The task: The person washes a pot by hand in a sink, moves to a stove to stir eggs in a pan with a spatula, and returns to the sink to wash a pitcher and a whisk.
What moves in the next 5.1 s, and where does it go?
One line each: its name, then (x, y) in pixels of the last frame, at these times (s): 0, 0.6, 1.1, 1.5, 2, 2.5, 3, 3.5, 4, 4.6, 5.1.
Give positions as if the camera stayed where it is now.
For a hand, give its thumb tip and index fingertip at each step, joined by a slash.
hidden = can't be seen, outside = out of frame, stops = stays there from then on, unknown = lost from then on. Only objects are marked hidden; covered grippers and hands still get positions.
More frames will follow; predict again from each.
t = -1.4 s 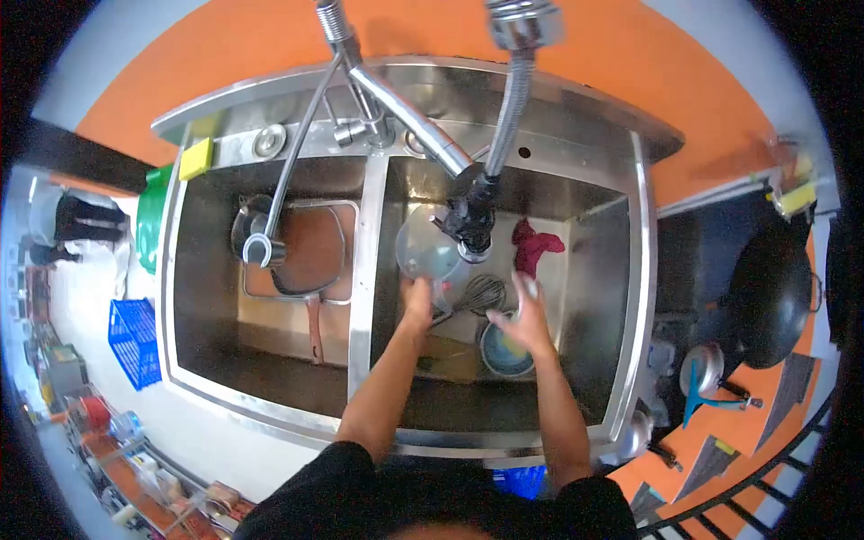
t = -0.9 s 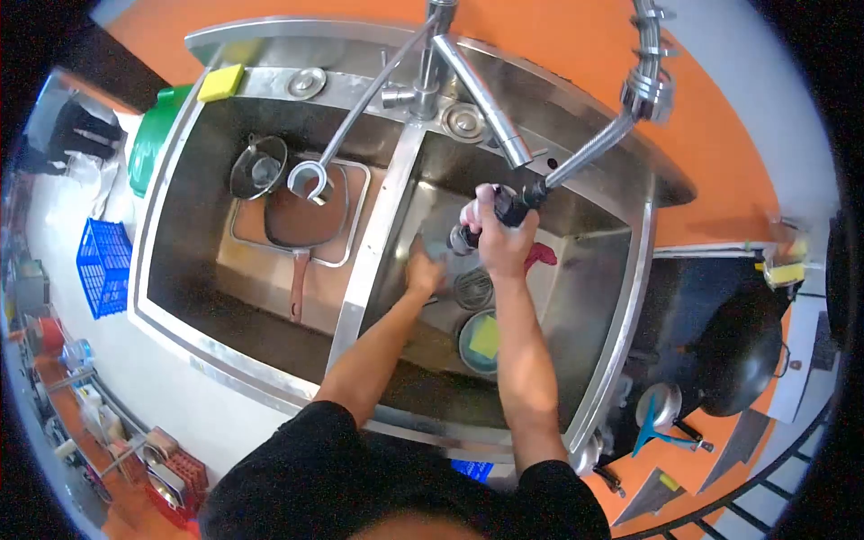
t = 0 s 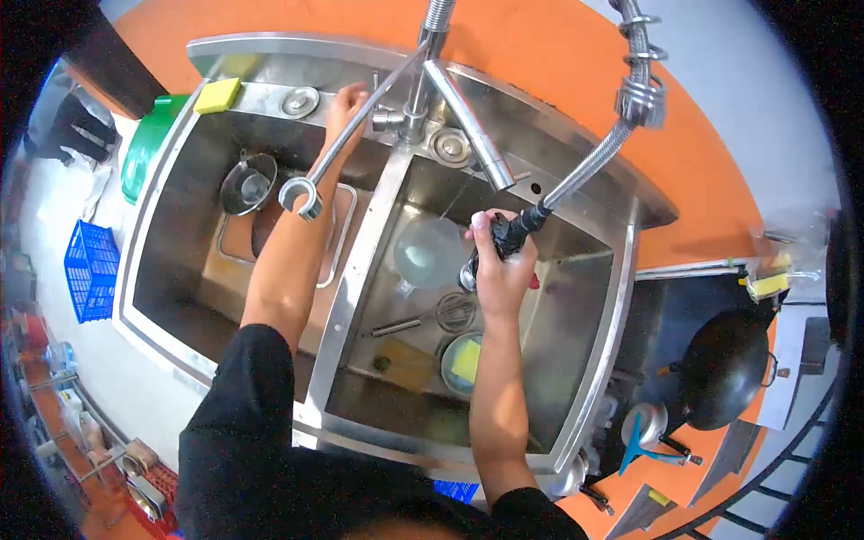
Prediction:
clear plastic pitcher: (428, 252) (428, 252) (428, 252) (416, 270) (373, 304) (379, 352) (388, 347) (353, 336) (409, 352) (395, 372) (410, 339)
black spray nozzle on metal hose: (499, 243) (519, 211) (485, 223) (488, 248) (458, 241) (469, 262) (459, 268) (472, 267) (446, 274) (447, 269) (460, 279)
left hand: (366, 86)/(369, 85) (448, 161)/(447, 146) (422, 272)/(399, 255) (431, 291)/(418, 291) (427, 285)/(431, 284) (416, 280)/(421, 287) (433, 298)/(436, 308) (411, 309)/(409, 317) (405, 276)/(430, 289) (409, 310)/(407, 319) (423, 350)/(419, 344)
right hand: (477, 214)/(482, 215) (496, 188)/(531, 165) (470, 189)/(482, 186) (451, 237)/(455, 224) (422, 208)/(425, 233) (457, 221)/(451, 244) (427, 218)/(431, 253) (461, 226)/(449, 257) (426, 242)/(422, 243) (432, 220)/(431, 260) (445, 244)/(455, 255)

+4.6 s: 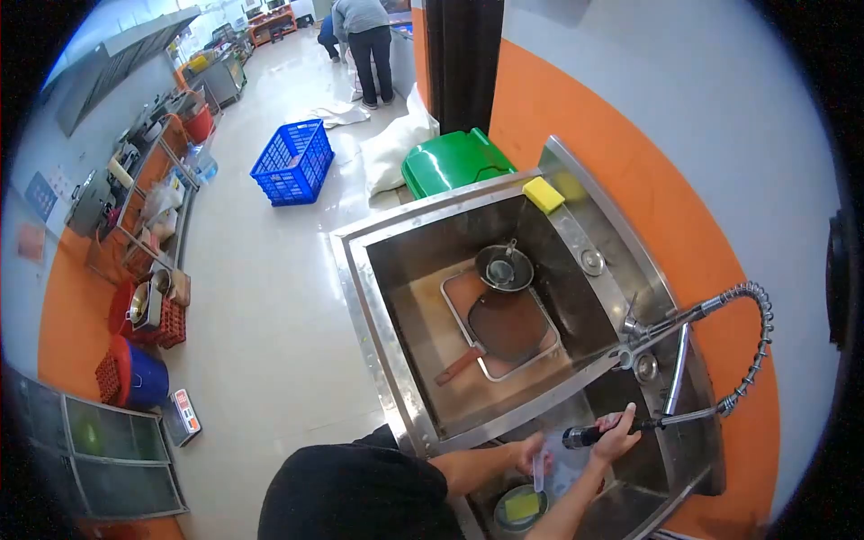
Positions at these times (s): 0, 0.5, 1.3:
clear plastic pitcher: (562, 464) (557, 458) (560, 429)
black spray nozzle on metal hose: (597, 433) (600, 443) (617, 440)
left hand: (547, 441)/(546, 444) (527, 470)/(525, 465) (545, 436)/(544, 437)
right hand: (638, 403)/(620, 421) (629, 418)/(623, 428) (640, 416)/(626, 420)

